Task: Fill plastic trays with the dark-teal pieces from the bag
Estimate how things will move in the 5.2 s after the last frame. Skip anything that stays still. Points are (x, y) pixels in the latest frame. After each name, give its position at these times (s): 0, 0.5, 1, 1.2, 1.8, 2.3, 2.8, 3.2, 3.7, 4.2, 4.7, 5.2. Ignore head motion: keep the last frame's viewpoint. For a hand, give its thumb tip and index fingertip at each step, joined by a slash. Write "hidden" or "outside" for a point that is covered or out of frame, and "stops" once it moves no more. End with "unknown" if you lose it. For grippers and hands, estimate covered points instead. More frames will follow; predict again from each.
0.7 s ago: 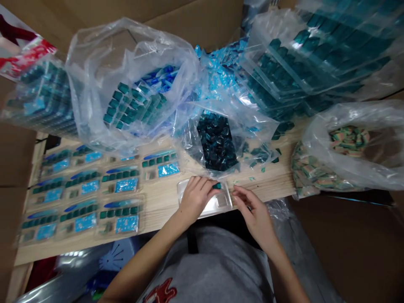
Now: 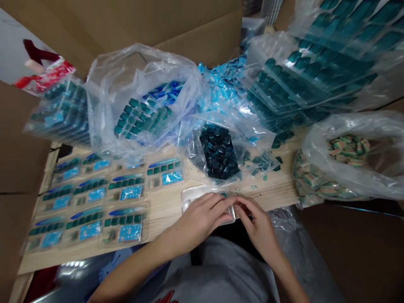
dark-teal square piece: hidden hidden (215, 178) (205, 205) (199, 205) (195, 214) (194, 213) (199, 212) (191, 201) (197, 206) (212, 197) (214, 197)
dark-teal square piece: hidden hidden (221, 174) (212, 195) (213, 206) (211, 213) (211, 218) (213, 216) (220, 204) (225, 205) (241, 201) (243, 199)
left hand: (229, 207)/(234, 197) (214, 163)/(217, 162) (211, 179)/(206, 176) (206, 206)/(202, 201) (195, 209)/(204, 194) (190, 216)/(195, 208) (187, 215)/(192, 212) (199, 218)/(196, 205) (184, 201)/(192, 194) (194, 208)/(194, 201) (215, 203)/(213, 196) (218, 200)/(217, 193)
right hand: (237, 206)/(231, 199) (240, 206)/(232, 200) (226, 199)/(224, 180) (213, 200)/(211, 185) (204, 207)/(201, 202) (204, 214)/(197, 216) (203, 220)/(199, 218) (202, 217)/(199, 220) (215, 209)/(214, 192) (227, 209)/(221, 200) (244, 205)/(241, 198) (244, 202)/(241, 197)

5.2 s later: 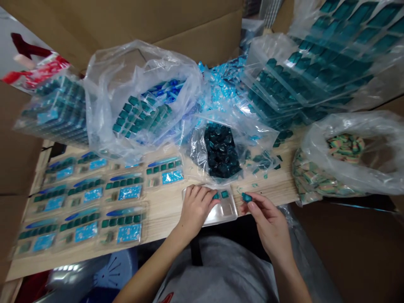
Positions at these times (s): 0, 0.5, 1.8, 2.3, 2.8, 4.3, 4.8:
dark-teal square piece: (246, 198) (224, 209) (207, 218) (195, 236) (208, 240) hidden hidden
small bunch of dark-teal pieces: hidden hidden hidden hidden hidden (216, 139) (220, 159)
left hand: (220, 199)/(219, 192) (217, 211)/(221, 201) (199, 228)/(204, 220) (198, 242)/(194, 238) (197, 247)/(203, 247) (216, 141)/(222, 137) (214, 163)/(227, 157)
right hand: (248, 201)/(244, 195) (225, 213)/(223, 203) (209, 226)/(210, 210) (198, 241)/(196, 225) (209, 238)/(203, 223) (249, 197)/(238, 191) (228, 147)/(222, 149)

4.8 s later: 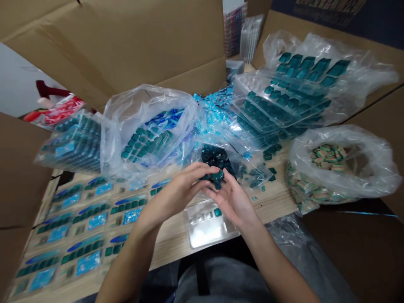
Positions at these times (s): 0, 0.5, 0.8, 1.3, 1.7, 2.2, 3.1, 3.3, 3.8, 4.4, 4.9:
dark-teal square piece: hidden hidden (208, 202) (209, 251) (210, 228) (216, 229) (219, 248) (204, 222) (207, 215) stops
dark-teal square piece: hidden hidden hidden hidden hidden hidden hidden hidden hidden (207, 235) (198, 238)
small bunch of dark-teal pieces: (216, 177) (214, 188) (224, 206) (223, 249) (221, 233) (228, 234) (231, 244) (230, 240) (226, 227) (217, 239) (217, 236)
left hand: (211, 181)/(221, 174) (207, 192)/(212, 182) (201, 209)/(198, 191) (209, 257)/(211, 247) (206, 233)/(209, 226) (199, 228)/(210, 216) (214, 252)/(223, 241) (203, 229)/(209, 220) (207, 223)/(213, 211) (201, 238)/(205, 230) (195, 240)/(197, 230)
right hand: (222, 165)/(216, 167) (213, 188)/(211, 178) (207, 210)/(207, 196) (210, 250)/(213, 252) (211, 231)/(210, 231) (218, 230)/(219, 232) (220, 243)/(220, 247) (221, 233)/(220, 233) (228, 224)/(219, 215) (207, 229)/(201, 226) (202, 233)/(202, 235)

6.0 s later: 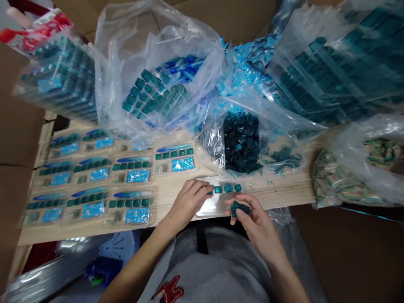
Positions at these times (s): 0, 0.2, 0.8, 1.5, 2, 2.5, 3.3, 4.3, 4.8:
dark-teal square piece: hidden hidden (221, 209) (277, 221) (223, 223) (188, 200) (206, 213) (199, 192) (200, 192)
small bunch of dark-teal pieces: (239, 209) (236, 206) (231, 211) (276, 223) (229, 227) (235, 208) hidden hidden (254, 196)
left hand: (212, 195)/(215, 188) (211, 196)/(216, 189) (216, 219)/(220, 215) (249, 201)/(257, 200) (223, 228)/(230, 217) (182, 205)/(186, 197) (205, 216)/(201, 206) (205, 196)/(203, 190) (201, 196)/(205, 189)
right hand: (238, 207)/(235, 199) (231, 208)/(227, 198) (222, 214)/(217, 203) (284, 220)/(263, 217) (228, 218)/(224, 232) (235, 212)/(229, 198) (216, 224)/(209, 223) (255, 200)/(252, 202) (252, 199)/(252, 187)

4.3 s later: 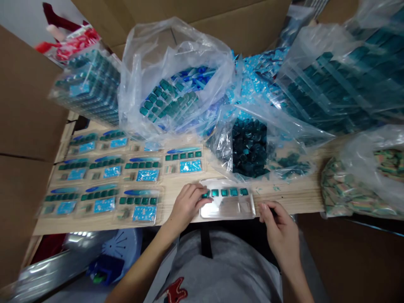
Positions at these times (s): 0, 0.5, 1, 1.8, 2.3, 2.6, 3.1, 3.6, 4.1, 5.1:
clear plastic five-slot tray: (227, 199) (227, 199) (227, 201) (231, 207) (216, 220) (215, 237) (223, 230) (202, 58) (208, 81) (214, 82)
dark-teal square piece: (244, 192) (244, 192) (245, 192) (250, 197) (240, 211) (257, 217) (269, 217) (258, 26) (238, 65) (235, 67)
dark-teal square piece: (234, 192) (234, 192) (235, 192) (238, 197) (223, 205) (231, 207) (244, 209) (236, 38) (228, 70) (226, 72)
dark-teal square piece: (224, 193) (224, 193) (226, 194) (228, 198) (209, 199) (211, 200) (223, 202) (219, 47) (219, 72) (217, 76)
dark-teal square piece: (215, 193) (215, 193) (216, 194) (217, 199) (195, 194) (193, 193) (202, 194) (202, 52) (206, 67) (209, 79)
dark-teal square piece: (206, 194) (207, 195) (207, 195) (208, 199) (184, 189) (178, 187) (185, 188) hidden hidden (202, 83)
small bunch of dark-teal pieces: hidden (261, 201) (276, 210) (275, 223) (273, 235) (282, 243) (292, 235) (272, 211) (257, 206) (255, 232)
left hand: (211, 199)/(209, 192) (208, 198)/(212, 191) (221, 214)/(220, 223) (221, 225)/(225, 229) (186, 235)/(198, 227) (180, 236)/(197, 239) (194, 238)/(216, 248) (196, 82)/(212, 70) (214, 95)/(219, 80) (242, 228)/(253, 224)
right hand: (261, 205)/(258, 207) (258, 203)/(258, 192) (270, 211)/(268, 201) (271, 205)/(256, 205) (266, 231)/(253, 226) (260, 226)/(285, 200) (261, 221)/(262, 204) (267, 208)/(264, 191) (254, 204)/(241, 200) (259, 236)/(253, 225)

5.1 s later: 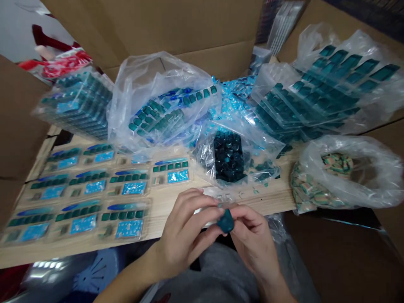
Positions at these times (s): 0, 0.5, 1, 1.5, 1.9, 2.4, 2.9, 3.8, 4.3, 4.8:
handful of dark-teal pieces: hidden hidden hidden hidden (227, 157) (241, 193) (229, 181) (225, 212) (238, 231) (236, 211)
left hand: (215, 220)/(223, 214) (198, 196)/(205, 194) (223, 249)/(233, 245) (229, 173)/(234, 162) (223, 165)/(230, 161) (239, 190)/(243, 186) (225, 182)/(232, 173) (226, 214)/(222, 209) (229, 233)/(229, 231) (227, 209)/(230, 211)
right hand: (229, 224)/(225, 217) (243, 208)/(235, 211) (235, 250)/(230, 248) (244, 252)/(233, 236) (255, 239)/(245, 231) (257, 183)/(239, 180) (234, 184)/(229, 171) (230, 222)/(228, 216) (234, 233)/(231, 234) (235, 213)/(224, 208)

